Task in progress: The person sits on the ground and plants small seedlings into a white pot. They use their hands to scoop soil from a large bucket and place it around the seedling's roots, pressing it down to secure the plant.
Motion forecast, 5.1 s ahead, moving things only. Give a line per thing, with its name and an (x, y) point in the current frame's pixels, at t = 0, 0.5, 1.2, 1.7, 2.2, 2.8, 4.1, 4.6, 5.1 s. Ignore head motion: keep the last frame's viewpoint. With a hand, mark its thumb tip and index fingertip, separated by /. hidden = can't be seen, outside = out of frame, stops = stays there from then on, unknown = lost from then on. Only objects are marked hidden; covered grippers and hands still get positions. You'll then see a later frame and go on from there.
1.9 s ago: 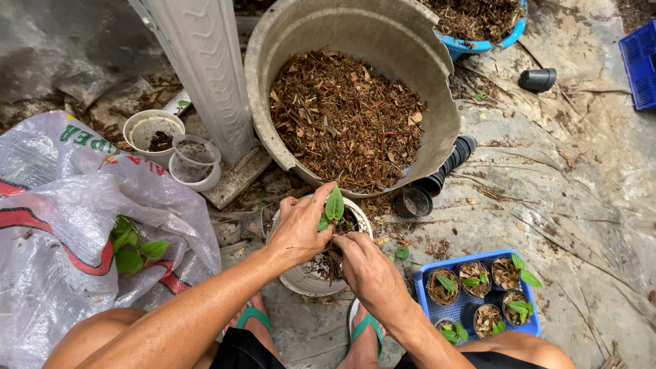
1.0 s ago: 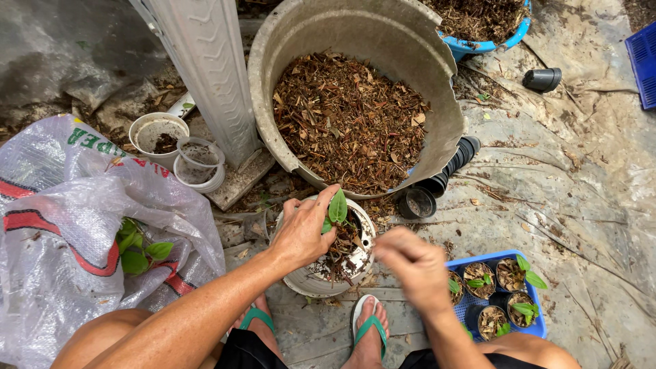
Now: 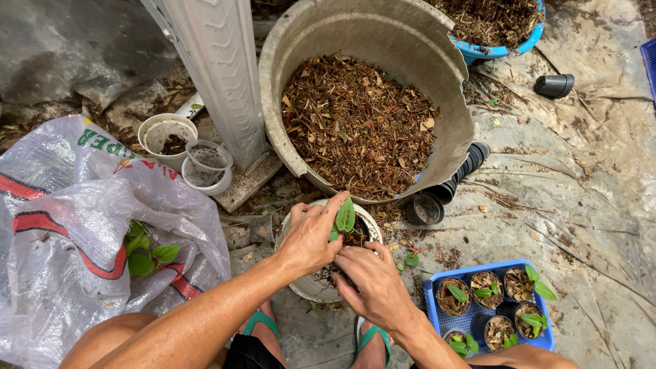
right hand: (339, 280)/(338, 259) (351, 257)/(356, 246) (352, 271)/(345, 252) (366, 241)/(358, 218) (354, 251)/(359, 228) (356, 254)/(359, 244) (355, 280)/(347, 261) (356, 267)/(350, 256) (344, 277)/(347, 263)

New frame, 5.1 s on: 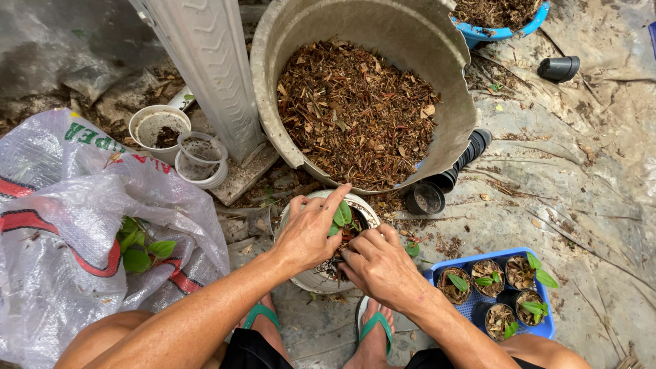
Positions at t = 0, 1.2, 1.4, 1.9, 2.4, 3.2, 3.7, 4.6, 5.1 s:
handful of bark potting mix: hidden hidden hidden hidden hidden hidden (388, 163) (363, 198) hidden
left hand: (339, 234)/(346, 181) (339, 234)/(345, 183) (339, 235)/(345, 182) (338, 235)/(344, 183) (342, 235)/(346, 181) (342, 238)/(349, 185) (338, 244)/(346, 192) (341, 247)/(340, 193) (340, 245)/(340, 191)
right hand: (343, 270)/(345, 255) (346, 258)/(343, 244) (355, 271)/(344, 250) (350, 271)/(343, 246) (348, 271)/(345, 252) (367, 188)/(383, 184) (378, 168)/(379, 164) (358, 210)/(351, 192) (359, 217)/(348, 192)

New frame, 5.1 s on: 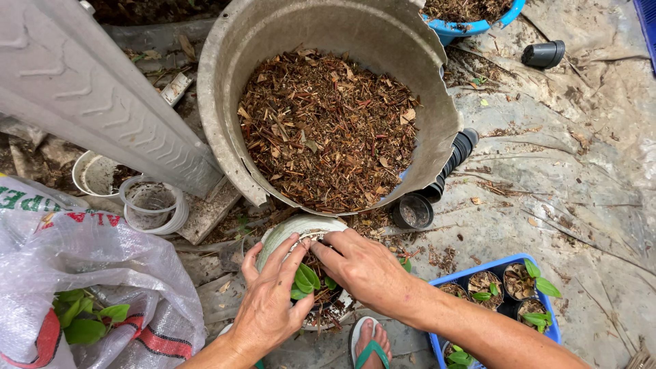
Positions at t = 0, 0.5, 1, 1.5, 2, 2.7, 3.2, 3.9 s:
right hand: (327, 270)/(311, 243) (341, 277)/(311, 250) (324, 268)/(316, 253) (334, 270)/(311, 255) (330, 271)/(313, 256) (338, 263)/(333, 237) (318, 267)/(319, 255) (334, 276)/(312, 258)

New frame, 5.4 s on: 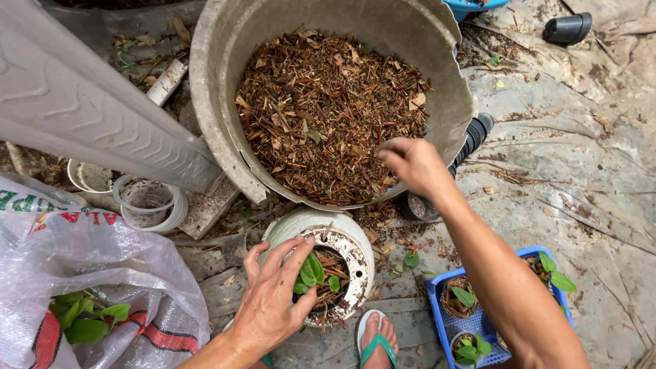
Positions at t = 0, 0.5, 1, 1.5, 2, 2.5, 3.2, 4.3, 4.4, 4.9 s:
handful of bark potting mix: hidden hidden (378, 176) (382, 160) (327, 236) hidden hidden hidden hidden hidden
right hand: (383, 158)/(381, 154) (386, 184)/(387, 181) (375, 192)/(378, 183) (379, 169)/(384, 150) (323, 250)/(317, 227) (323, 272)/(311, 256) (323, 270)/(317, 255) stops

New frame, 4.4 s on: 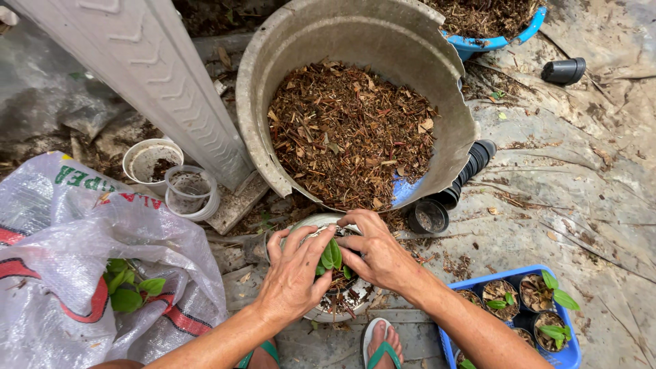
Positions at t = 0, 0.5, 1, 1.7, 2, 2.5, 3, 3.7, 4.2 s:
left hand: (328, 275)/(331, 227) (327, 272)/(330, 226) (328, 271)/(331, 224) (329, 267)/(330, 218) (329, 267)/(330, 217) (330, 270)/(330, 217) stops
right hand: (343, 255)/(337, 241) (342, 255)/(336, 241) (343, 255)/(338, 244) (353, 262)/(349, 249) (355, 261)/(343, 244) (347, 261)/(343, 248) (355, 262)/(348, 246) (369, 234)/(354, 226) (365, 203)/(386, 205)

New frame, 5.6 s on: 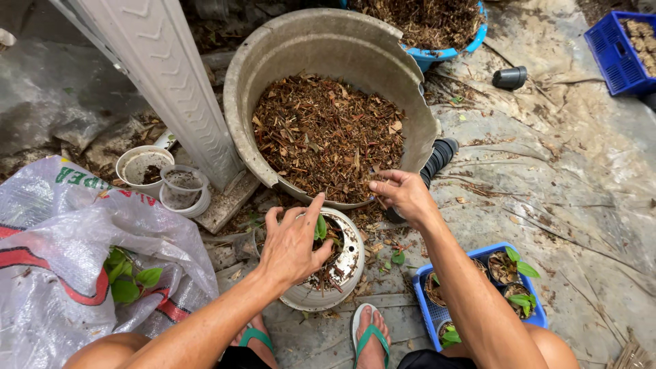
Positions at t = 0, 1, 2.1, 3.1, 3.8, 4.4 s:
left hand: (330, 244)/(318, 192) (326, 235)/(320, 180) (329, 233)/(323, 179) (329, 233)/(321, 181) (314, 253)/(312, 187) (321, 257)/(311, 195)
right hand: (370, 183)/(371, 171) (331, 273)/(314, 254) (313, 265)/(300, 250) (311, 271)/(310, 253) (333, 257)/(331, 243) (335, 269)/(332, 250)

